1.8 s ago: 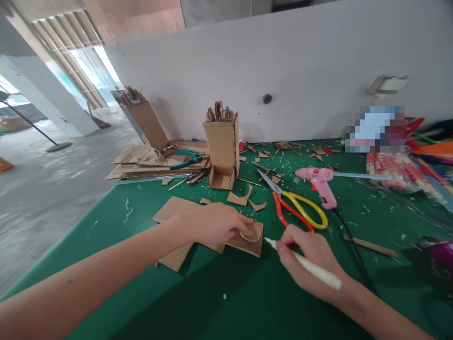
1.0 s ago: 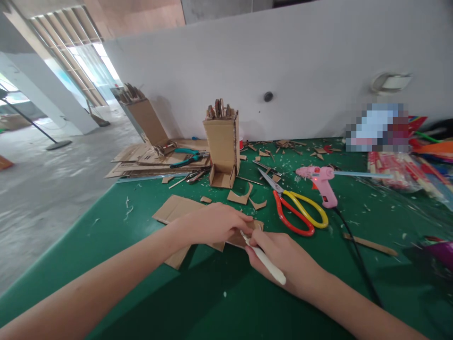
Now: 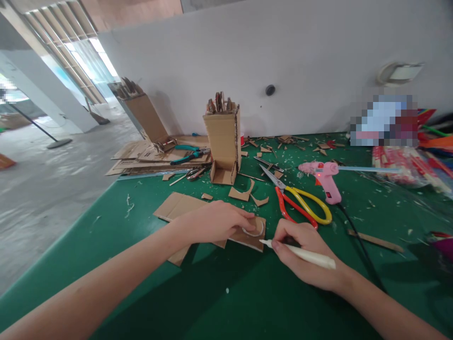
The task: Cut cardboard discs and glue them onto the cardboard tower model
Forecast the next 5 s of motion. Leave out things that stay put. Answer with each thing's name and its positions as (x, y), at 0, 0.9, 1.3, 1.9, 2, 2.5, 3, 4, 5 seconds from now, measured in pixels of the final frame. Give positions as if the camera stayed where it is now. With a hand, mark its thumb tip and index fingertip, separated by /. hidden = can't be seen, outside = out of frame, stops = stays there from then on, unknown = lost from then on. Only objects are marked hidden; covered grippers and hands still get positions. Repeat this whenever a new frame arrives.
white marker pen: (299, 253) (270, 255) (290, 248) (274, 254) (282, 253) (272, 251) (284, 249) (306, 235) (280, 211)
notched cardboard sheet: (188, 222) (188, 222) (188, 222) (188, 222) (187, 222) (188, 222) (188, 222) (188, 218) (194, 234)
small cardboard disc template: (255, 227) (253, 224) (254, 227) (255, 225) (254, 227) (254, 225) (255, 226) (247, 223) (215, 189)
left hand: (241, 225)/(255, 238) (242, 228)/(255, 239) (237, 226)/(254, 237) (242, 229)/(257, 238) (242, 228)/(257, 238) (239, 229)/(255, 239) (239, 229)/(258, 236) (245, 227)/(248, 232) (224, 245)/(222, 215)
right hand: (275, 242)/(280, 253) (259, 241)/(257, 245) (273, 235)/(282, 244) (261, 243)/(262, 248) (265, 241)/(268, 247) (259, 244)/(258, 246) (266, 240)/(271, 247) (279, 219)/(290, 232) (289, 217)/(267, 199)

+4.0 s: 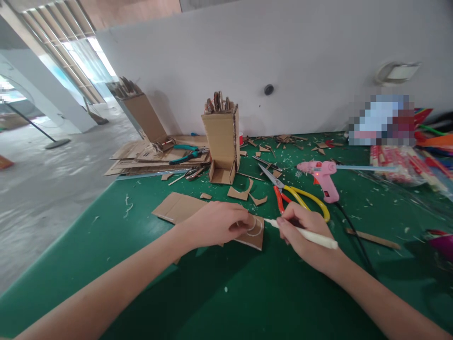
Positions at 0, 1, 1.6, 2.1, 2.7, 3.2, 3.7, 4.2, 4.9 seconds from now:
white marker pen: (303, 233) (276, 210) (250, 207) stops
notched cardboard sheet: (187, 217) (194, 233) (190, 224) (193, 222) (196, 185) (210, 189) (208, 189) (209, 198) (203, 206)
small cardboard disc template: (246, 222) (211, 187) stops
red and yellow scissors: (287, 193) (287, 193) (287, 191) (306, 183) (306, 198) (302, 199) (293, 200) (299, 201) (290, 206)
left hand: (244, 226)/(247, 231) (223, 244)/(221, 214) (218, 200)/(206, 198) (219, 192)/(226, 181) (210, 167)/(212, 162) (219, 171)/(210, 180) (221, 172)/(208, 182) (224, 177)/(210, 186) (226, 185)/(214, 194)
right hand: (277, 218)/(288, 231) (287, 216)/(265, 198) (293, 205)/(300, 204) (287, 200)/(295, 200) (291, 217)/(289, 215) (285, 220)/(294, 217) (276, 213)/(298, 217) (282, 221)/(291, 221) (275, 218)/(295, 222)

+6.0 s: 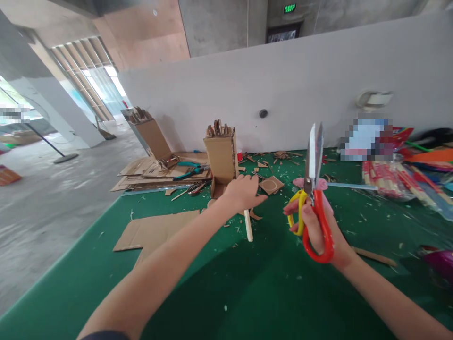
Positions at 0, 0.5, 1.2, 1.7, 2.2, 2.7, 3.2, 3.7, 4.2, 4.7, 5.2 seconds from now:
red and yellow scissors: (312, 196) (307, 199) (292, 207) (293, 207) (295, 209) stops
small cardboard piece with white circle: (271, 185) (263, 170) (257, 162) (260, 166) (264, 166) (260, 173) (260, 176) (257, 177) (258, 180) stops
left hand: (266, 197)/(257, 182) (261, 184)/(256, 162) (261, 181)/(248, 154) (266, 182)/(255, 165) (267, 177)/(257, 161) (258, 171)/(256, 173) (259, 173)/(257, 175) (262, 174)/(259, 176) (264, 175)/(260, 177) (267, 177)/(264, 180) (266, 174)/(267, 182)
right hand: (299, 206)/(290, 201) (291, 207)/(284, 209) (282, 217)/(277, 213) (282, 219)/(283, 224) (284, 215)/(293, 229) (283, 225)/(280, 224) (285, 225)/(285, 231) (290, 227)/(279, 230) (287, 226)/(286, 235) (287, 226)/(286, 235) (285, 226)/(280, 227)

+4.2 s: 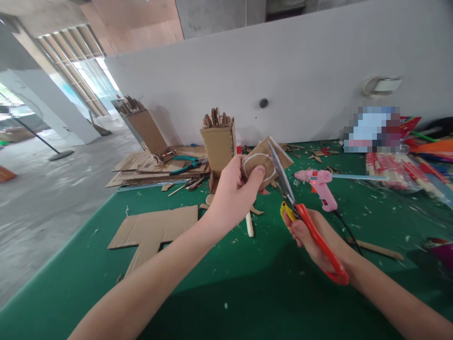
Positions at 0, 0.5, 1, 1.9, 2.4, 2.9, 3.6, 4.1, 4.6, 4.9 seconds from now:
small cardboard piece with white circle: (260, 167) (263, 169) (263, 167) (266, 173) (267, 174) (265, 176) stops
left hand: (265, 166)/(260, 169) (268, 169)/(265, 172) (268, 165)/(269, 174) (270, 173)/(274, 183) (273, 174)/(280, 182) unknown
right hand: (290, 221)/(288, 231) (291, 221)/(288, 231) (288, 222)/(282, 222) (294, 224)/(281, 221) (292, 220)/(290, 232) (300, 228)/(278, 224) (301, 235)/(277, 221) (301, 232)/(279, 221) (295, 224)/(293, 233) (294, 222)/(294, 230)

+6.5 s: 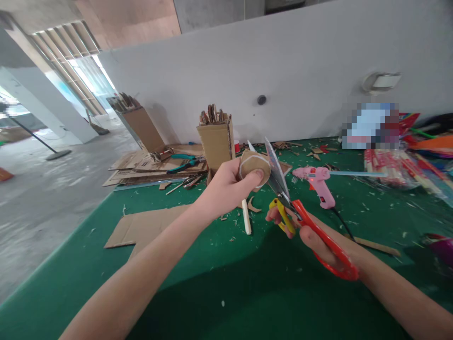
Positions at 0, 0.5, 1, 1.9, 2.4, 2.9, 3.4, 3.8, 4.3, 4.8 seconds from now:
left hand: (264, 172)/(259, 182) (263, 175)/(262, 183) (267, 174)/(262, 185) (266, 169)/(260, 180) (266, 170)/(257, 183) (262, 166)/(260, 167) (261, 168)/(259, 179) (262, 168)/(258, 182) (262, 169)/(261, 175) (259, 168)/(256, 178)
right hand: (299, 231)/(273, 221) (299, 227)/(282, 228) (296, 221)/(287, 231) (293, 223)/(282, 219) (290, 217)/(290, 227) (289, 220)/(290, 226) (289, 219)/(285, 226) (288, 215)/(290, 229) (283, 215)/(291, 224) (287, 219)/(282, 223)

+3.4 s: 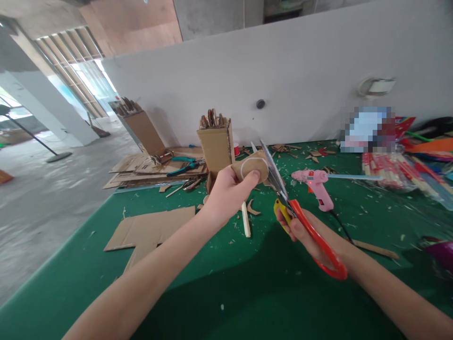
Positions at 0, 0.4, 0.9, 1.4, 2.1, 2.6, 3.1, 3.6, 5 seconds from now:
left hand: (260, 171)/(258, 182) (261, 172)/(257, 185) (261, 172)/(260, 179) (258, 171)/(255, 181) (260, 174)/(259, 182) (262, 169)/(259, 176) (253, 169)/(253, 176) (252, 172)/(249, 179) (261, 172)/(256, 189)
right hand: (287, 222)/(284, 229) (286, 218)/(289, 231) (282, 217)/(290, 227) (285, 221)/(281, 226) (285, 217)/(293, 228) (282, 214)/(290, 225) (291, 223)/(283, 231) (284, 222)/(284, 228) (284, 222)/(285, 228)

